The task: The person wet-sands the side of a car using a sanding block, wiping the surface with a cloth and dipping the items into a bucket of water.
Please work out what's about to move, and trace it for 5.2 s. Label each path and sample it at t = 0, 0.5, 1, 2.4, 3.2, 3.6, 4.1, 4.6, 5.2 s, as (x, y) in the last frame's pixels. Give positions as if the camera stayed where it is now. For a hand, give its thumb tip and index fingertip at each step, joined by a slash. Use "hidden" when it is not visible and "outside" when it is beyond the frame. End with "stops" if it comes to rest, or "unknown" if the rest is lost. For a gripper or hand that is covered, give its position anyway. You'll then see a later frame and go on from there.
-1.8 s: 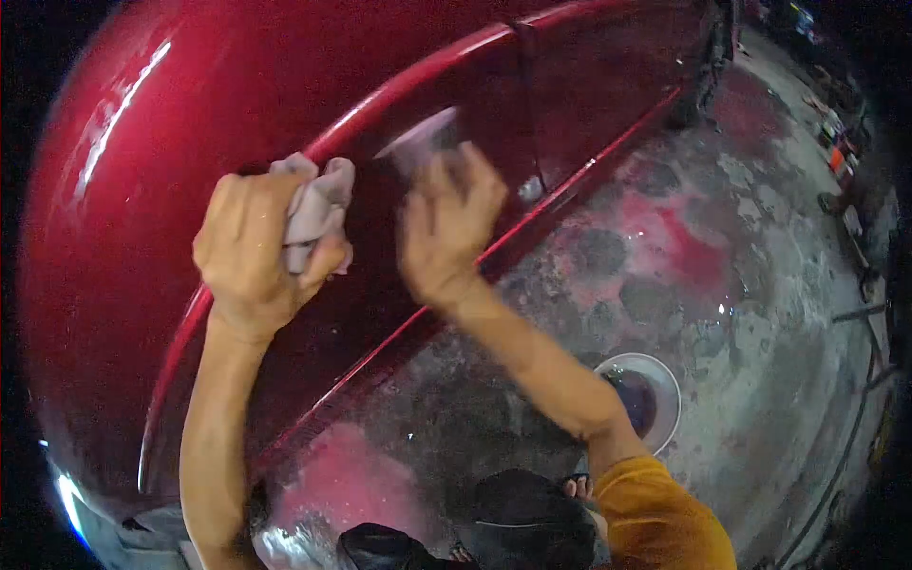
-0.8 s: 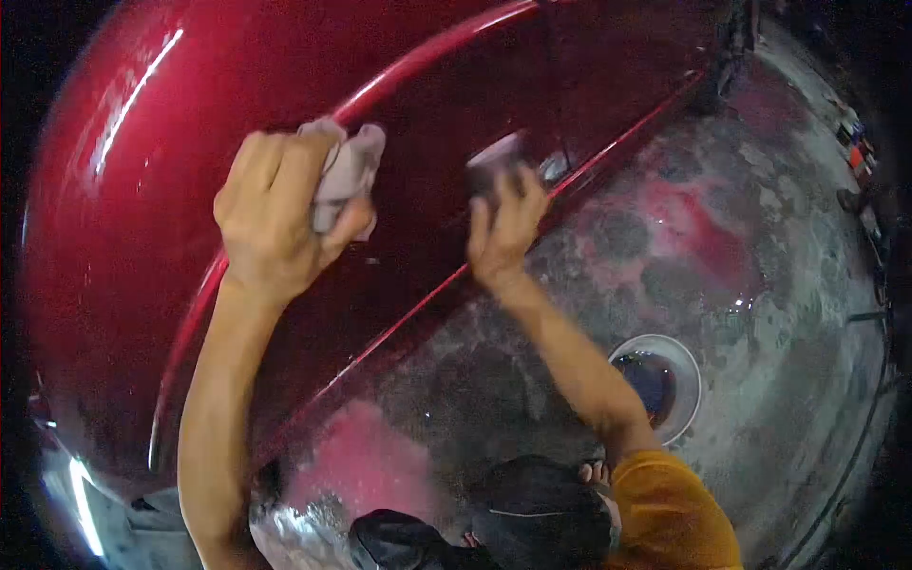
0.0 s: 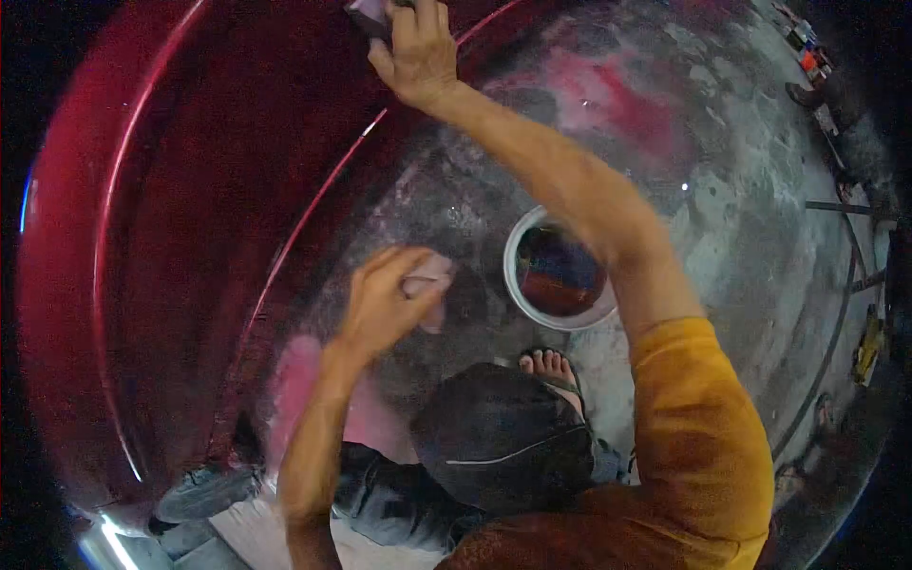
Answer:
pale lilac cloth: (429, 285) (480, 277) (528, 270) (180, 130) (144, 138) (151, 177) (183, 138) (210, 103) outside
dark sanding block with purple sandpaper: (373, 14) (330, 47) outside (365, 32) (241, 200) (304, 118) (368, 68) (338, 112) (383, 11)
left hand: (440, 285)/(430, 257) (589, 268)/(590, 248) (538, 267)/(539, 240) (173, 134)/(162, 128) (162, 155)/(150, 147) (161, 184)/(155, 174) (192, 150)/(189, 129) (227, 119)/(218, 92) outside
right hand: (373, 44)/(382, 10) (323, 81)/(334, 43) (446, 7)/outside (335, 53)/(369, 35) (253, 206)/(259, 174) (288, 158)/(296, 127) (338, 99)/(368, 70) (323, 145)/(342, 106) (353, 29)/(392, 7)

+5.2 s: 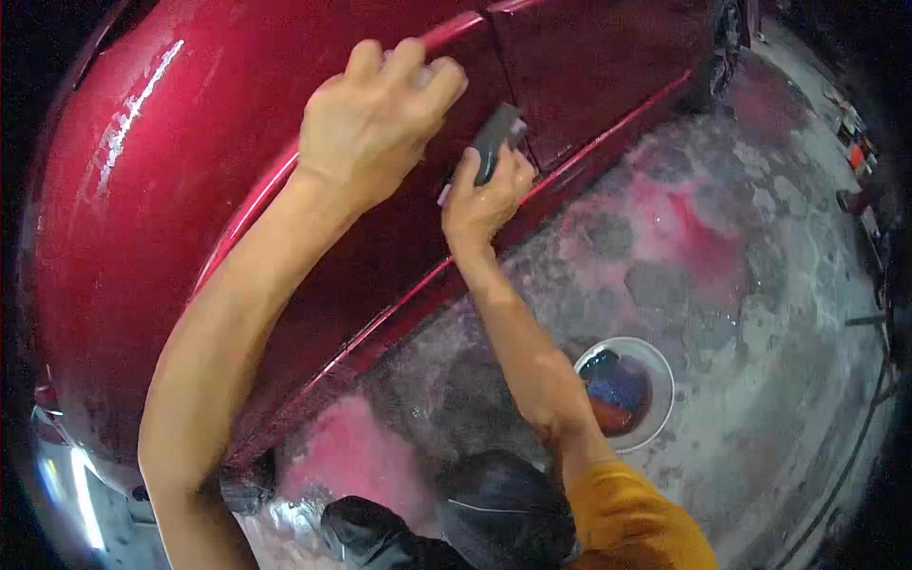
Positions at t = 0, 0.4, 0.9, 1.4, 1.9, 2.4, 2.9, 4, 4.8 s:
pale lilac cloth: (426, 76) (469, 64) (425, 113) (265, 226) (220, 327) (205, 342) (205, 347) (186, 330) (186, 334)
dark sanding block with purple sandpaper: (490, 145) (492, 116) (387, 198) (294, 281) (260, 328) (298, 335) (293, 340) (338, 271) (350, 309)
left hand: (431, 106)/(444, 82) (459, 85)/(452, 62) (416, 106)/(405, 85) (265, 220)/(244, 206) (203, 303)/(194, 295) (187, 314)/(174, 315) (183, 319)/(175, 322) (190, 330)/(170, 324) (186, 329)/(168, 325)
right hand: (463, 159)/(499, 143) (457, 138)/(493, 113) (371, 202)/(399, 166) (296, 310)/(286, 287) (281, 343)/(270, 327) (311, 342)/(303, 330) (305, 350)/(301, 335) (328, 284)/(338, 267) (348, 325)/(350, 313)

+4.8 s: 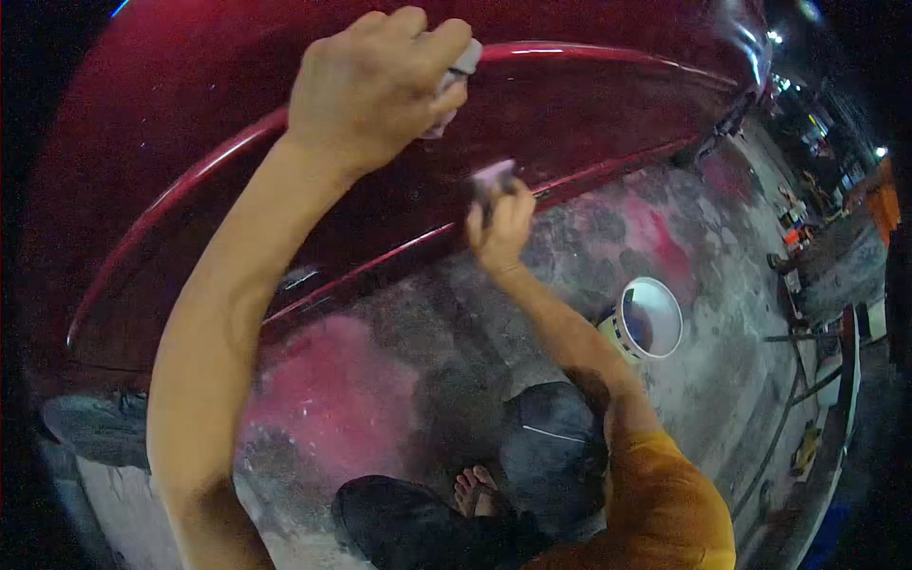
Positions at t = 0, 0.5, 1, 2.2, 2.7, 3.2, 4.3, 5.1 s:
pale lilac cloth: (457, 74) (454, 74) (540, 166) hidden hidden hidden hidden hidden
dark sanding block with purple sandpaper: (493, 187) (569, 181) (607, 253) (658, 309) (664, 312) (662, 315) (656, 333) (662, 323)
left hand: (448, 72)/(442, 45) (448, 73)/(440, 42) (537, 158)/(548, 132) (625, 330)/(625, 326) (632, 331)/(629, 316) (628, 332)/(623, 319) (628, 328)/(628, 316) (637, 319)/(632, 306)
right hand: (475, 203)/(494, 190) (552, 197)/(572, 185) (595, 269)/(597, 260) (660, 316)/(661, 316) (670, 309)/(671, 315) (669, 313)/(670, 317) (655, 320)/(655, 327) (662, 319)/(661, 326)

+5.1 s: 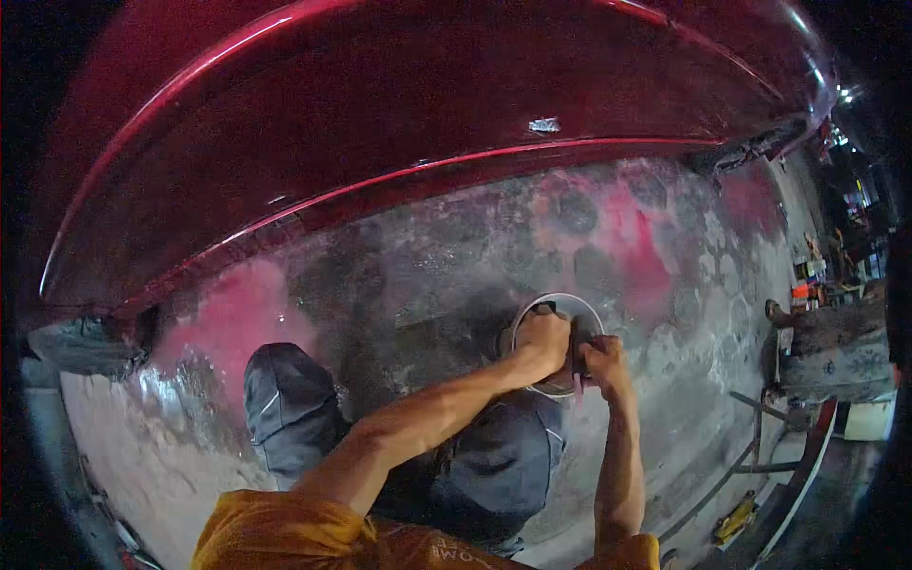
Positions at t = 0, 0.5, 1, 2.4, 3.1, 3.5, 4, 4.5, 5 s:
pale lilac cloth: hidden hidden hidden (256, 74) (171, 147) (164, 149) (134, 174) (103, 197) (88, 206)
dark sanding block with purple sandpaper: (580, 351) (559, 363) hidden (496, 57) (209, 166) (232, 173) (169, 232) (165, 193) (144, 235)
left hand: (551, 336)/(552, 318) (543, 345)/(544, 333) (541, 337)/(540, 328) (251, 133)/(269, 112) (167, 168)/(163, 147) (165, 173)/(158, 149) (140, 184)/(128, 181) (108, 212)/(93, 196) (94, 213)/(78, 205)
right hand: (578, 347)/(579, 353) (552, 335)/(570, 330) (541, 338)/(547, 334) (472, 45)/(508, 60) (187, 179)/(199, 152) (225, 194)/(240, 177) (173, 242)/(178, 225) (169, 215)/(160, 194) (155, 245)/(151, 225)

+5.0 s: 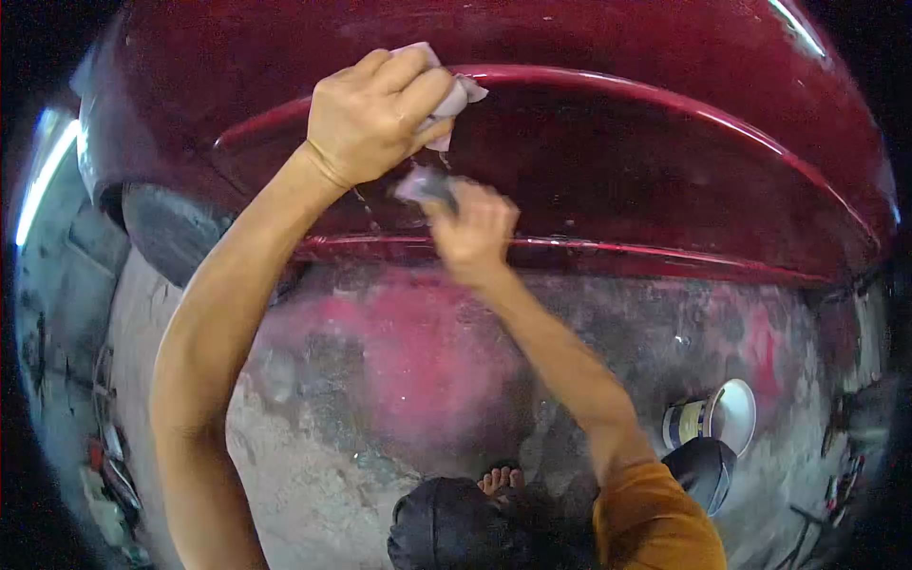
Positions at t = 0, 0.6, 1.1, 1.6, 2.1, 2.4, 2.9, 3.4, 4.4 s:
pale lilac cloth: (447, 97) (476, 123) (427, 127) (428, 129) (475, 129) (609, 128) (755, 150) (811, 181) (802, 181)
dark sanding block with purple sandpaper: (428, 191) (483, 208) (511, 216) (686, 171) (748, 195) (646, 183) (743, 201) (765, 198) (804, 225)
left hand: (438, 114)/(445, 81) (475, 129)/(471, 125) (427, 133)/(420, 120) (425, 146)/(423, 111) (468, 136)/(477, 101) (600, 136)/(621, 105) (744, 147)/(771, 134) (801, 184)/(815, 175) (797, 183)/(809, 172)
right hand: (435, 211)/(450, 186) (481, 229)/(492, 209) (514, 229)/(523, 210) (663, 184)/(686, 164) (724, 194)/(754, 195) (638, 198)/(662, 183) (720, 207)/(751, 201) (742, 196)/(773, 196) (798, 216)/(796, 225)

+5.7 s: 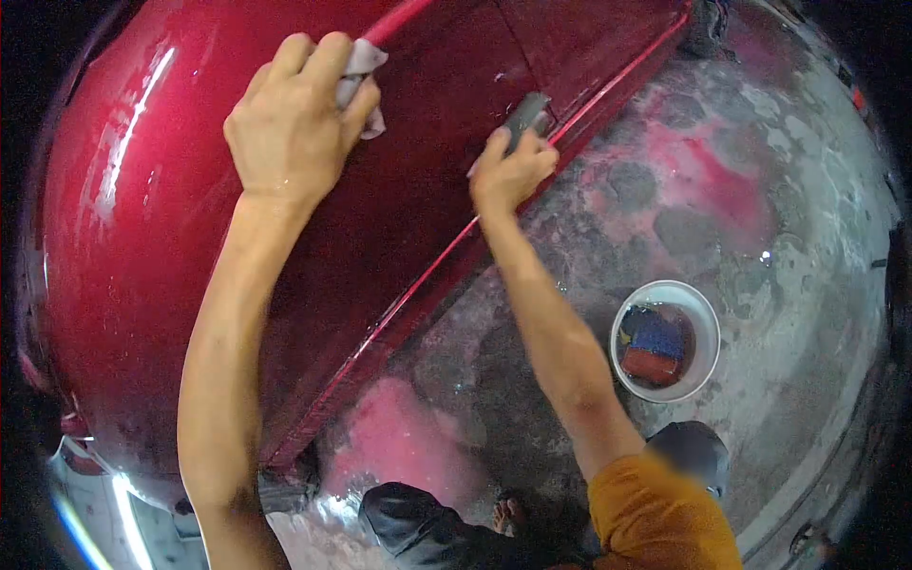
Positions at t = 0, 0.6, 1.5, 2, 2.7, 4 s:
pale lilac cloth: (362, 80) (409, 99) (277, 264) (246, 315) (202, 379) (193, 417)
dark sanding block with purple sandpaper: (519, 125) (451, 202) (439, 178) (362, 246) (333, 307) (260, 416)
left hand: (365, 83)/(343, 60) (404, 114)/(401, 96) (285, 275)/(282, 260) (252, 321)/(244, 311) (212, 386)/(198, 378) (202, 418)/(188, 421)
right hand: (497, 131)/(524, 127) (423, 222)/(455, 192) (411, 198)/(442, 174) (341, 273)/(363, 243) (326, 329)/(326, 310) (279, 420)/(264, 419)

